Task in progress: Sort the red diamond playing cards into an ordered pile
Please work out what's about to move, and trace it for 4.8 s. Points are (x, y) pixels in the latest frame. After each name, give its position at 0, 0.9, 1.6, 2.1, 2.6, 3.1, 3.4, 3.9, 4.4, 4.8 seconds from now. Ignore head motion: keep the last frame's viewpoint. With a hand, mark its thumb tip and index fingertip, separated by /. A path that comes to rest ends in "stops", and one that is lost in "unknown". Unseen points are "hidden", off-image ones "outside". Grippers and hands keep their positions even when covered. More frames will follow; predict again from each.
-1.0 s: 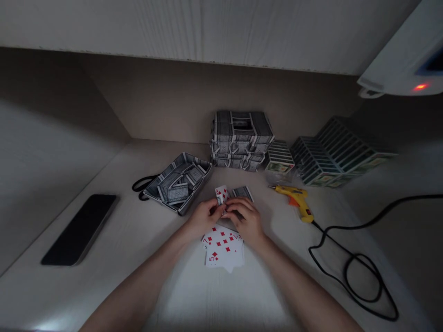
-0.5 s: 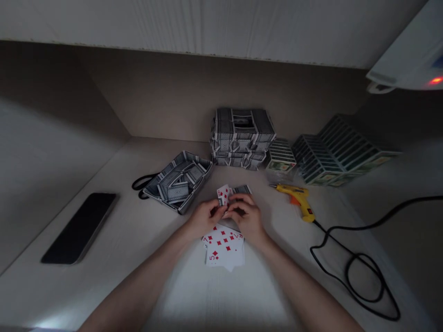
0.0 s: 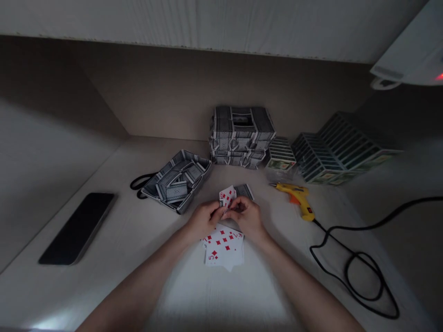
eight of diamonds playing card: (227, 198) (230, 198) (231, 201) (229, 196) (228, 206) (223, 209) (222, 209) (224, 213) (221, 214) (219, 215)
left hand: (225, 210)/(219, 220) (225, 206)/(222, 214) (224, 204)/(222, 209) (221, 199)/(220, 198) (222, 201)/(225, 193) (220, 198)/(224, 196) (222, 199)/(222, 196) (223, 205)/(225, 204) (223, 202)/(224, 199) (223, 201)/(223, 198)
right hand: (225, 213)/(232, 210) (244, 193)/(243, 182) (236, 195)/(239, 194) (229, 201)/(233, 199) (233, 200)/(232, 200) (230, 203)/(231, 203) (229, 207)/(230, 205) (232, 204)/(224, 211) stops

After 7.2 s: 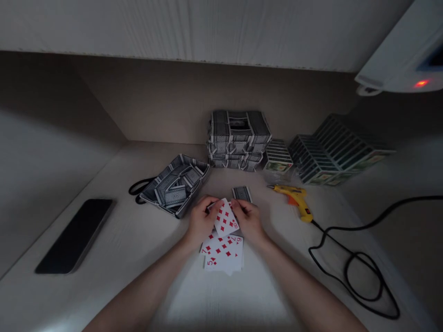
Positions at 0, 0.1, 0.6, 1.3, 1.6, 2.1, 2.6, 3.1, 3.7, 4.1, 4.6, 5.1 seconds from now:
eight of diamonds playing card: (226, 219) (223, 215) (219, 214) (227, 210) (217, 208) (224, 200) (224, 203) (228, 200) (226, 202) stops
folded red diamond playing card: hidden (233, 206) (231, 205) (228, 195) (232, 201) (233, 202) (218, 192) (223, 211) (231, 209) (224, 202) (225, 206) hidden
left hand: (220, 203)/(220, 204) (216, 200)/(218, 202) (213, 200)/(215, 199) (215, 200)/(217, 196) (213, 200)/(216, 196) (215, 200)/(210, 199) (214, 201)/(208, 199) (215, 203)/(210, 191) (216, 200)/(219, 200) (221, 203)/(222, 203) stops
right hand: (234, 201)/(233, 213) (238, 199)/(235, 207) (237, 197)/(237, 203) (239, 197)/(241, 206) (242, 195)/(242, 203) (232, 201)/(229, 198) (222, 217)/(221, 205) (229, 202)/(232, 206) (231, 201)/(231, 201) (231, 202)/(231, 203) (232, 201)/(234, 202) (235, 200)/(232, 199)

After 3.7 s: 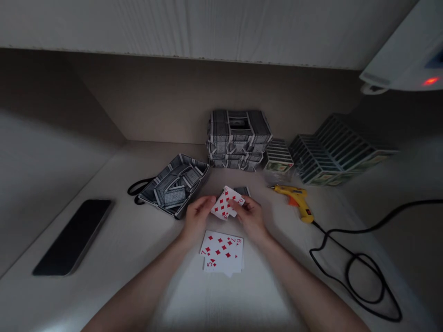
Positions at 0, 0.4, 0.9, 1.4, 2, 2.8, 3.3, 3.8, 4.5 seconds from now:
folded red diamond playing card: (230, 209) (224, 202) (225, 206) hidden hidden (224, 208) (224, 205) (225, 205) (224, 201)
left hand: (216, 200)/(218, 201) (220, 203)/(221, 204) (222, 205)/(223, 208) (221, 205)/(221, 206) (219, 207)/(220, 207) (219, 203)/(218, 196) (219, 204)/(216, 191) stops
right hand: (231, 201)/(231, 202) (231, 203)/(231, 204) (232, 201)/(234, 202) (235, 201)/(232, 200) (232, 204)/(230, 203) (231, 202)/(228, 198) (231, 202)/(228, 192) (232, 201)/(233, 192) (232, 201)/(234, 190)

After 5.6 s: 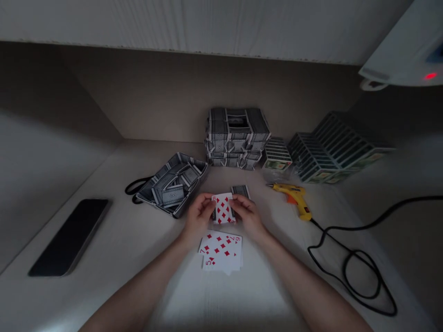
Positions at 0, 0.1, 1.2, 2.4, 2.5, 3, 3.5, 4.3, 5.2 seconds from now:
eight of diamonds playing card: (223, 208) (223, 209) (219, 216) (218, 223) (217, 222) (217, 226) (217, 230) (220, 202) (222, 214)
folded red diamond playing card: (223, 210) (223, 210) (219, 218) (218, 224) (217, 223) (217, 226) (217, 230) (221, 204) (223, 216)
left hand: (217, 203)/(217, 201) (217, 203)/(217, 202) (212, 206)/(215, 208) (213, 209)/(213, 211) (213, 207)/(212, 213) (223, 208)/(215, 218) (226, 212)/(215, 223) (203, 194)/(213, 202) (220, 206)/(219, 195)
right hand: (230, 203)/(226, 202) (230, 202)/(226, 202) (228, 206)/(225, 207) (225, 212)/(220, 224) (224, 211)/(221, 223) (223, 214)/(222, 224) (221, 218)/(220, 226) (228, 200)/(226, 206) (226, 204)/(225, 203)

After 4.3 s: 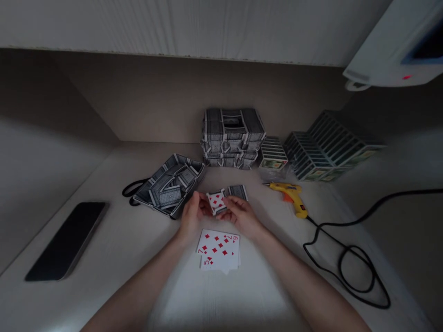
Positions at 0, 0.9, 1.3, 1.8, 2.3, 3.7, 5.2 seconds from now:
eight of diamonds playing card: (217, 202) (219, 214) (219, 208) (219, 209) (217, 216) (217, 211) (214, 206)
folded red diamond playing card: (217, 204) (220, 216) (219, 211) (219, 212) (217, 217) (219, 211) (226, 204)
left hand: (199, 194)/(210, 203) (216, 206)/(216, 195) (214, 205)/(216, 198) (214, 204)/(214, 202) (211, 207)/(216, 210) (214, 202)/(219, 196) (207, 200)/(210, 197)
right hand: (224, 200)/(223, 205) (223, 204)/(222, 203) (226, 201)/(227, 199) (226, 201)/(226, 199) (227, 199)/(222, 206) (223, 211)/(216, 207) (229, 196)/(221, 199)

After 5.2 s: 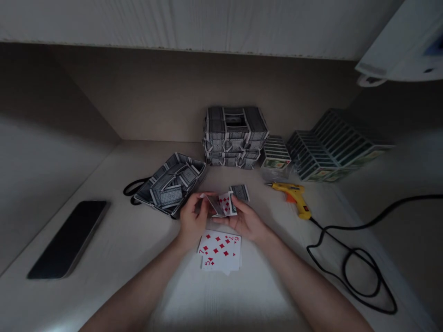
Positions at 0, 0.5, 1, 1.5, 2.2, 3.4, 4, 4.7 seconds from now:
eight of diamonds playing card: (215, 206) (216, 200) (215, 212) (218, 209) (219, 208) (220, 211) (222, 209) (224, 207)
folded red diamond playing card: (228, 204) (238, 196) (232, 199) (231, 201) (225, 205) stops
left hand: (208, 200)/(211, 197) (209, 199)/(206, 201) (224, 217)/(215, 209) (221, 217)/(215, 212) (213, 220)/(217, 212) (224, 221)/(222, 211) (224, 219)/(223, 220) (225, 221)/(226, 215)
right hand: (231, 197)/(222, 199) (245, 192)/(234, 189) (235, 198)/(231, 191) (234, 196)/(229, 198) (227, 199)/(222, 204) (224, 206)/(222, 201) (224, 206)/(222, 199) (224, 204)/(220, 198)

